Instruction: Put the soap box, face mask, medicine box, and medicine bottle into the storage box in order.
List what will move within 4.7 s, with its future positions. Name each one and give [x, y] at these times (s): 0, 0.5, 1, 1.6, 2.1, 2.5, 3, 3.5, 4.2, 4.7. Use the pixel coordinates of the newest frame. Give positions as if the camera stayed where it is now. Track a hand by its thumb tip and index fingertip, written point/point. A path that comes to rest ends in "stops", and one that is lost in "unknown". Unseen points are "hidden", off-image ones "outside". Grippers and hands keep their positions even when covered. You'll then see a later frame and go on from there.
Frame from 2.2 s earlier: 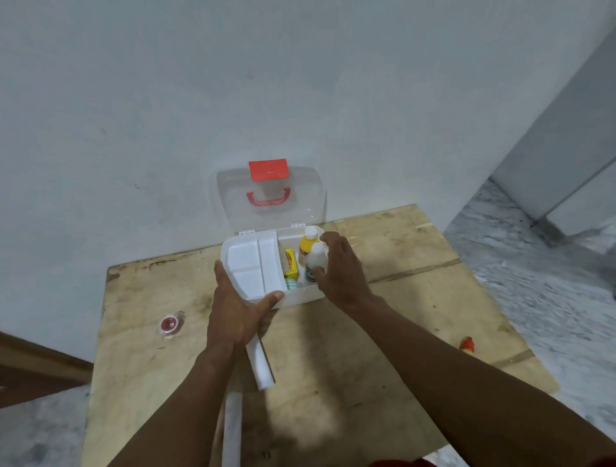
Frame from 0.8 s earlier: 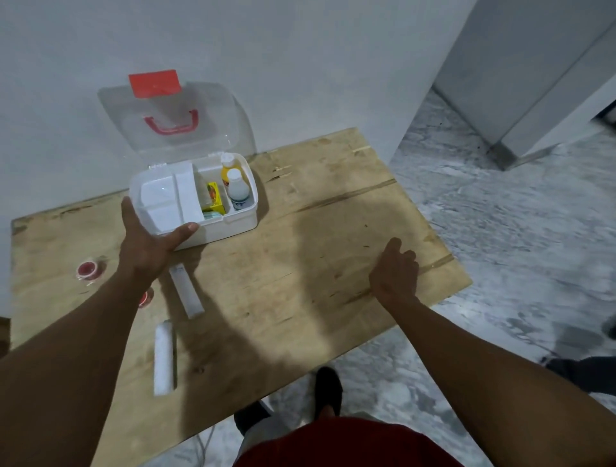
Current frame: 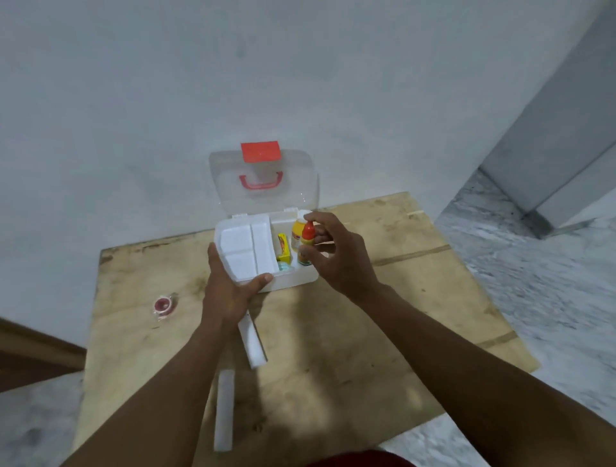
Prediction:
clear plastic storage box with red handle and latch: [267, 250] [267, 250] [267, 250] [267, 250] [267, 250] [267, 250] [279, 246] stops
small yellow bottle with red cap: [307, 237] [295, 252] [294, 256] stops
white gauze roll: [224, 410] [224, 410] [224, 410] [224, 410] [224, 410] [224, 410] [224, 410] [224, 410] [224, 410] [226, 372]
left hand: [272, 275]/[226, 240] [271, 272]/[219, 241] [273, 271]/[218, 242] [270, 272]/[223, 241] [271, 273]/[220, 241] [270, 273]/[223, 239] [281, 271]/[235, 242] [287, 269]/[232, 244] [275, 295]/[211, 286] [264, 344]/[214, 383]
right hand: [303, 249]/[307, 216] [291, 251]/[294, 242] [294, 250]/[295, 248] [292, 245]/[296, 245] [300, 247]/[300, 248] [314, 268]/[326, 233] [321, 273]/[302, 216] [313, 271]/[302, 211] [307, 274]/[306, 210] [307, 275]/[305, 209]

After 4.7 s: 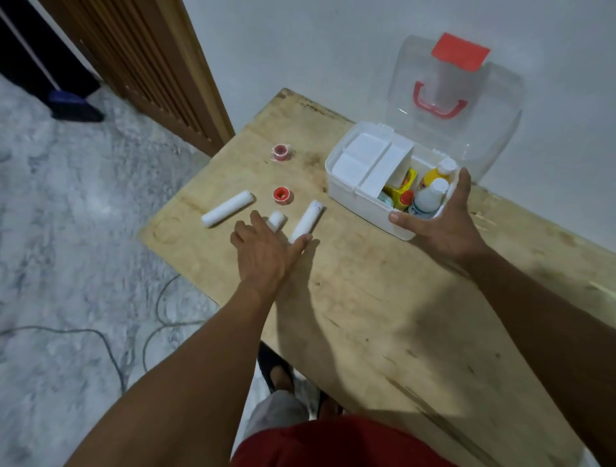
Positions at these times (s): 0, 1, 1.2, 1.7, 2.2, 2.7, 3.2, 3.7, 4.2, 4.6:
white gauze roll: [306, 221] [311, 216] [322, 182] [383, 155] [407, 167] [415, 203] [419, 209] [424, 214] stops
white gauze roll: [271, 225] hidden hidden [382, 121] [397, 142] [417, 178] [414, 178] [415, 171] [412, 198] [412, 207]
left hand: [306, 233]/[259, 222] [307, 227]/[302, 205] [327, 196]/[329, 194] [394, 142]/[408, 134] [409, 164]/[404, 161] [420, 186]/[420, 189] [424, 185]/[429, 184] [418, 170]/[428, 154] [410, 202]/[428, 189] [412, 199]/[420, 205]
right hand: [389, 219]/[455, 165] [387, 219]/[456, 164] [388, 221]/[451, 161] [386, 214]/[443, 159] [388, 217]/[446, 164] [387, 213]/[441, 162] [389, 218]/[446, 164] [388, 215]/[449, 160] [390, 218]/[460, 157] [396, 229]/[463, 175]

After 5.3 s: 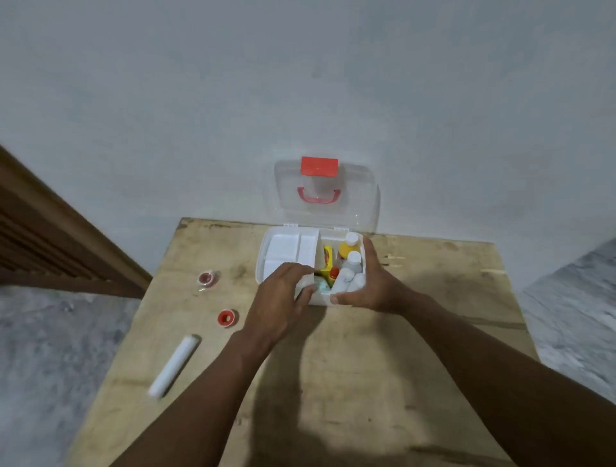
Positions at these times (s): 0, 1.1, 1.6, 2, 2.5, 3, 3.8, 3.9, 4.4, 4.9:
white gauze roll: [173, 366] [175, 365] [209, 277] [267, 256] [284, 264] [308, 257] [303, 262] stops
left hand: [312, 285]/[312, 271] [175, 380]/[182, 339] [218, 285]/[216, 250] [273, 262]/[274, 229] [289, 269]/[285, 236] [313, 266]/[306, 236] [301, 259]/[291, 234] [285, 265]/[279, 245] [213, 364]/[200, 352] [246, 285]/[195, 287]

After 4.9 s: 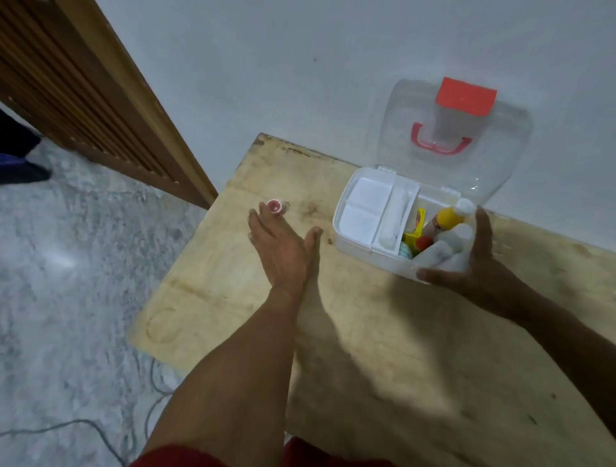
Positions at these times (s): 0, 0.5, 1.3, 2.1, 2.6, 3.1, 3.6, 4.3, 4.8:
tape roll in clear wrapper: [275, 206] [286, 201] [300, 225] [380, 173] [375, 181] [370, 188] stops
left hand: [318, 224]/[265, 210] [280, 194]/[272, 188] [308, 229]/[298, 217] [407, 180]/[398, 173] [382, 186]/[375, 186] [378, 215]/[382, 178] [381, 226]/[373, 169] [391, 233]/[362, 172] [397, 255]/[377, 194]

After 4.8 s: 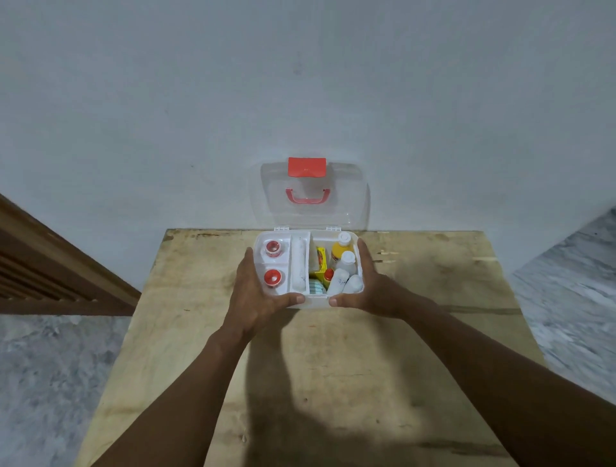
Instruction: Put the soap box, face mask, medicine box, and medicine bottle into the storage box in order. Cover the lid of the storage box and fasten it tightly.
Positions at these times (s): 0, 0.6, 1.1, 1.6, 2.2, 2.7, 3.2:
left hand: [307, 293]/[276, 250] [296, 297]/[265, 255] [299, 290]/[268, 251] [298, 293]/[264, 252] [294, 297]/[257, 260] [292, 301]/[265, 251] [285, 308]/[260, 246]
right hand: [326, 304]/[356, 234] [349, 242]/[375, 222] [330, 194]/[325, 165] [318, 178]/[324, 173] [318, 293]/[320, 285] [315, 306]/[321, 291] [319, 307]/[354, 260]

